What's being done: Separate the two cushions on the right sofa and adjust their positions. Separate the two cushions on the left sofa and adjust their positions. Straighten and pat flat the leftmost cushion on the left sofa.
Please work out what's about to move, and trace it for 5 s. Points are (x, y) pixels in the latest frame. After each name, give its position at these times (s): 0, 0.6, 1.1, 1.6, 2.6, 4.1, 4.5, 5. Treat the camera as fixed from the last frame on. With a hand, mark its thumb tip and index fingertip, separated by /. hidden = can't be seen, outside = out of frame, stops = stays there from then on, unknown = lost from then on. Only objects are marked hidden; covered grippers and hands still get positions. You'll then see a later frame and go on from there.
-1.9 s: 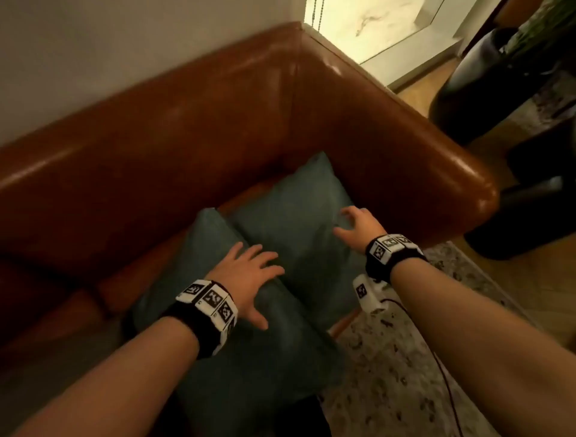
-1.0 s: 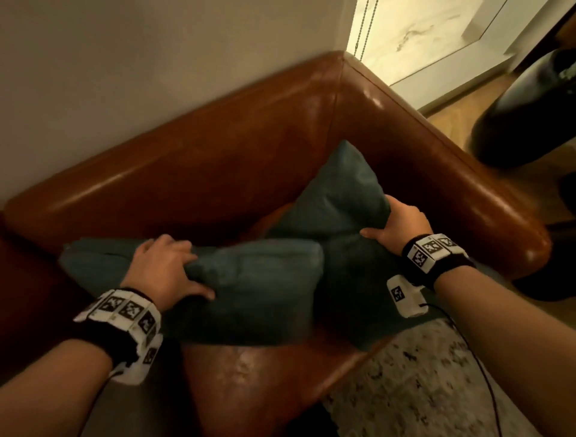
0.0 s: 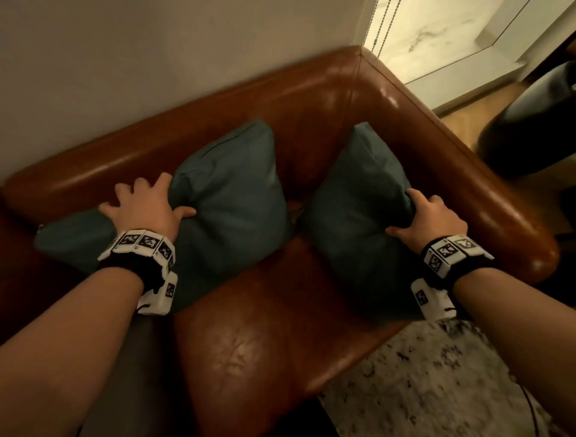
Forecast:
teal cushion: (191, 223) (216, 213) (252, 196) (252, 196) (252, 196) hidden hidden hidden
teal cushion: (373, 230) (345, 252) (202, 322) hidden hidden hidden hidden hidden
gray cushion: (135, 387) (135, 387) (135, 387) outside outside outside stops
left hand: (194, 208)/(168, 184) (129, 249)/(108, 207) outside outside outside outside outside outside
right hand: (388, 228)/(408, 192) (339, 231)/(361, 188) (77, 382)/(73, 366) outside/(0, 363) outside outside outside outside

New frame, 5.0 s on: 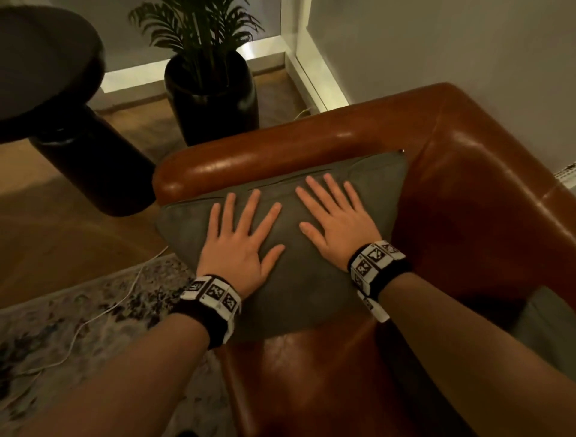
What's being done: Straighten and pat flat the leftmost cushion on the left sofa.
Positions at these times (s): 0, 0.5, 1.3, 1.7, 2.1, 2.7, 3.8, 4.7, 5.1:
left hand: (279, 245)/(271, 206) (250, 240)/(232, 202) (297, 296)/(298, 257) (250, 294)/(189, 259) (252, 297)/(200, 273) (259, 246)/(248, 211) (256, 235)/(240, 202) (313, 290)/(304, 252) (248, 305)/(217, 280)
right hand: (305, 223)/(303, 190) (368, 198)/(393, 165) (311, 265)/(334, 233) (369, 242)/(394, 230) (374, 227)/(389, 218) (314, 228)/(312, 197) (282, 287)/(291, 253) (334, 222)/(345, 190) (342, 218)/(356, 187)

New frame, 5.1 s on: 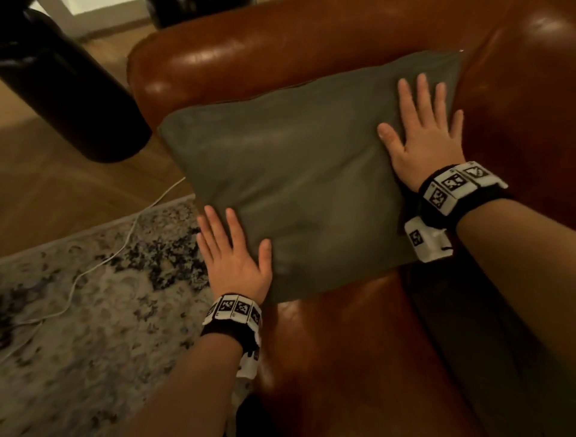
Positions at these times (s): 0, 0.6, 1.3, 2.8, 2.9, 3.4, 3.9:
gray cushion: (315, 180) (306, 180) (315, 172) (324, 181) (326, 183) (326, 185) (331, 182)
left hand: (262, 237)/(222, 208) (289, 259)/(273, 220) (338, 152)/(330, 103) (220, 107)/(215, 113) (229, 103)/(224, 108) (221, 110)/(217, 119) (218, 109)/(215, 117)
right hand: (383, 122)/(402, 83) (400, 234)/(429, 232) (335, 138)/(330, 99) (367, 63)/(369, 65) (316, 81)/(323, 66) (370, 80)/(374, 88) (415, 57)/(415, 74)

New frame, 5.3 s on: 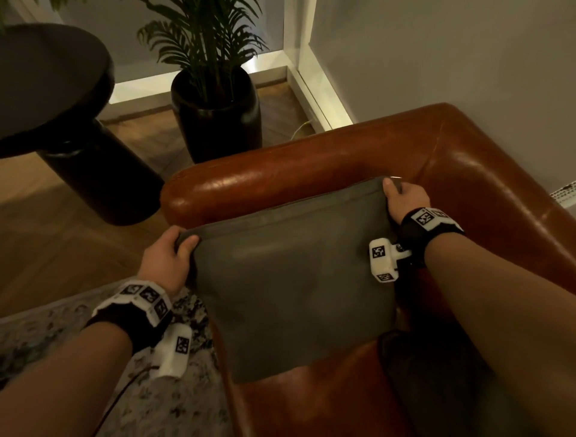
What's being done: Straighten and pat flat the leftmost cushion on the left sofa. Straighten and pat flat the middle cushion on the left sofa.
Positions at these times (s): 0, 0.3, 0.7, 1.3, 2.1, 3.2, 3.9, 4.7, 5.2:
gray cushion: (297, 275) (295, 277) (295, 278) (295, 273) (295, 273) (297, 266) (345, 244) stops
gray cushion: (468, 383) (468, 383) (468, 383) (468, 383) (468, 383) (468, 383) (468, 383) outside outside
left hand: (194, 233)/(195, 242) (189, 235)/(174, 235) (177, 253)/(183, 248) (179, 284)/(181, 275) (217, 313)/(218, 307) (234, 339)/(219, 344) (436, 377)/(450, 380) outside outside
right hand: (387, 178)/(395, 189) (398, 187)/(392, 201) (403, 195)/(396, 205) (414, 222)/(405, 223) (391, 257)/(385, 255) (401, 276)/(400, 277) outside outside outside

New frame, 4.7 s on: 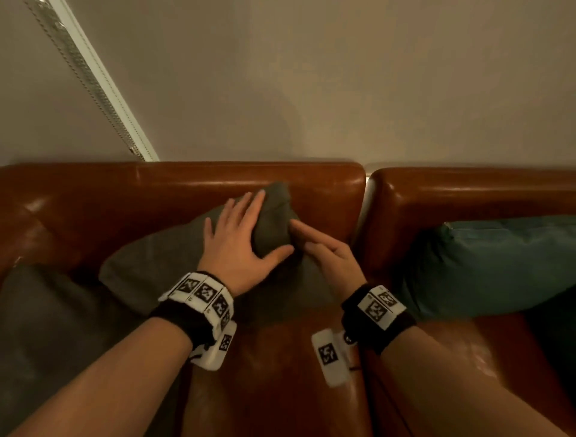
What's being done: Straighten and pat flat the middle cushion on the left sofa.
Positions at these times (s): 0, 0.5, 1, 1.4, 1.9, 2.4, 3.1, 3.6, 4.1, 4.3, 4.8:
gray cushion: (234, 261) (290, 225) (273, 279) (268, 271) (276, 268) (283, 271) (277, 275) (276, 279) (275, 274) stops
left hand: (285, 241)/(261, 191) (187, 158)/(196, 163) (239, 222)/(205, 216) (194, 207)/(201, 213) (183, 228)/(179, 242) (223, 279)/(196, 241) (271, 272)/(270, 239) (250, 271)/(240, 240) (238, 289)/(226, 260) (262, 315)/(252, 284) (242, 343)/(225, 317)
right hand: (306, 242)/(293, 221) (390, 233)/(375, 241) (295, 268)/(278, 236) (364, 266)/(365, 276) (363, 232)/(361, 233) (347, 264)/(374, 250) (279, 270)/(279, 240) (307, 253)/(319, 226) (328, 281)/(345, 262) (301, 304)/(313, 277) (326, 327)/(341, 303)

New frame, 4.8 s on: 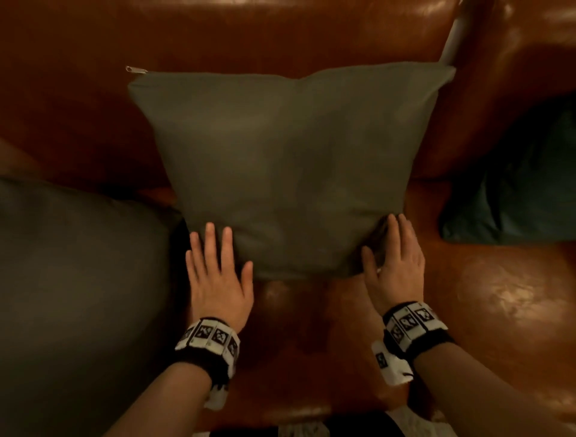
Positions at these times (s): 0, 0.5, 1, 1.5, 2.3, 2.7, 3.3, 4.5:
gray cushion: (292, 171) (294, 177) (299, 184) (299, 185) (297, 192) (295, 196) (294, 192) (296, 190)
left hand: (248, 264)/(222, 230) (243, 316)/(256, 275) (296, 136)/(292, 84) (281, 118)/(274, 81) (238, 66)/(240, 67) (233, 68)/(233, 72) (155, 69)/(144, 69) (191, 102)/(171, 58)
right hand: (365, 248)/(390, 215) (366, 290)/(356, 261) (320, 132)/(326, 85) (314, 110)/(311, 76) (288, 72)/(291, 72) (315, 68)/(322, 69) (423, 42)/(423, 48) (388, 96)/(396, 56)

